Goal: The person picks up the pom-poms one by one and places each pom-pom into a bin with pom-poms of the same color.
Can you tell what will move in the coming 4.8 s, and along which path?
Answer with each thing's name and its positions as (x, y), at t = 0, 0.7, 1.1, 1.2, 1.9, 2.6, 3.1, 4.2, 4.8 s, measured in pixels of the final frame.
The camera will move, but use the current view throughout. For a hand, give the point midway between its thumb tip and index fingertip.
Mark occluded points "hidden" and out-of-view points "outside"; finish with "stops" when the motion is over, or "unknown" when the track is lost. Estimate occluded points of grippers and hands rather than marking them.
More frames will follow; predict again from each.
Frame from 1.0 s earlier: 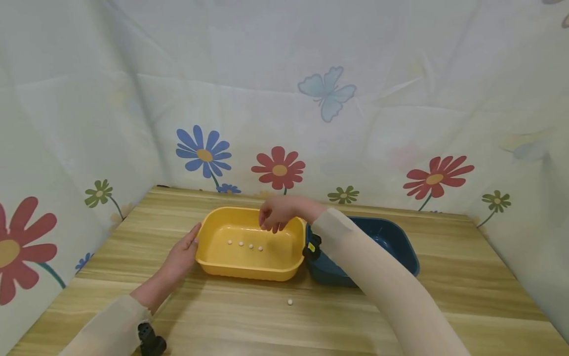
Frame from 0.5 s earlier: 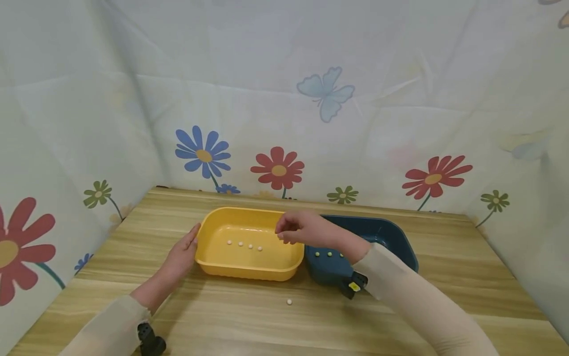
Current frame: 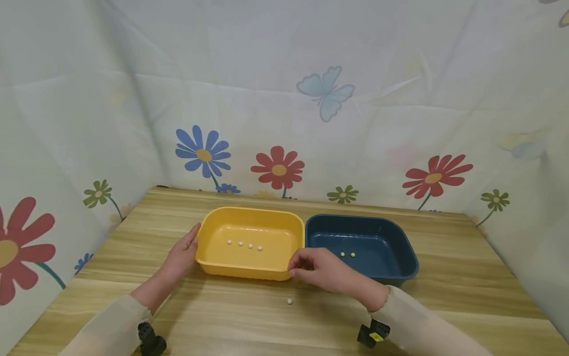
white pom-pom: (290, 301) (290, 301) (290, 301) (290, 302) (286, 293) (271, 243) (259, 223) (249, 228) (250, 236)
right hand: (284, 271) (287, 298) (286, 299) (286, 300) (282, 291) (267, 244) (255, 224) (247, 227) (248, 236)

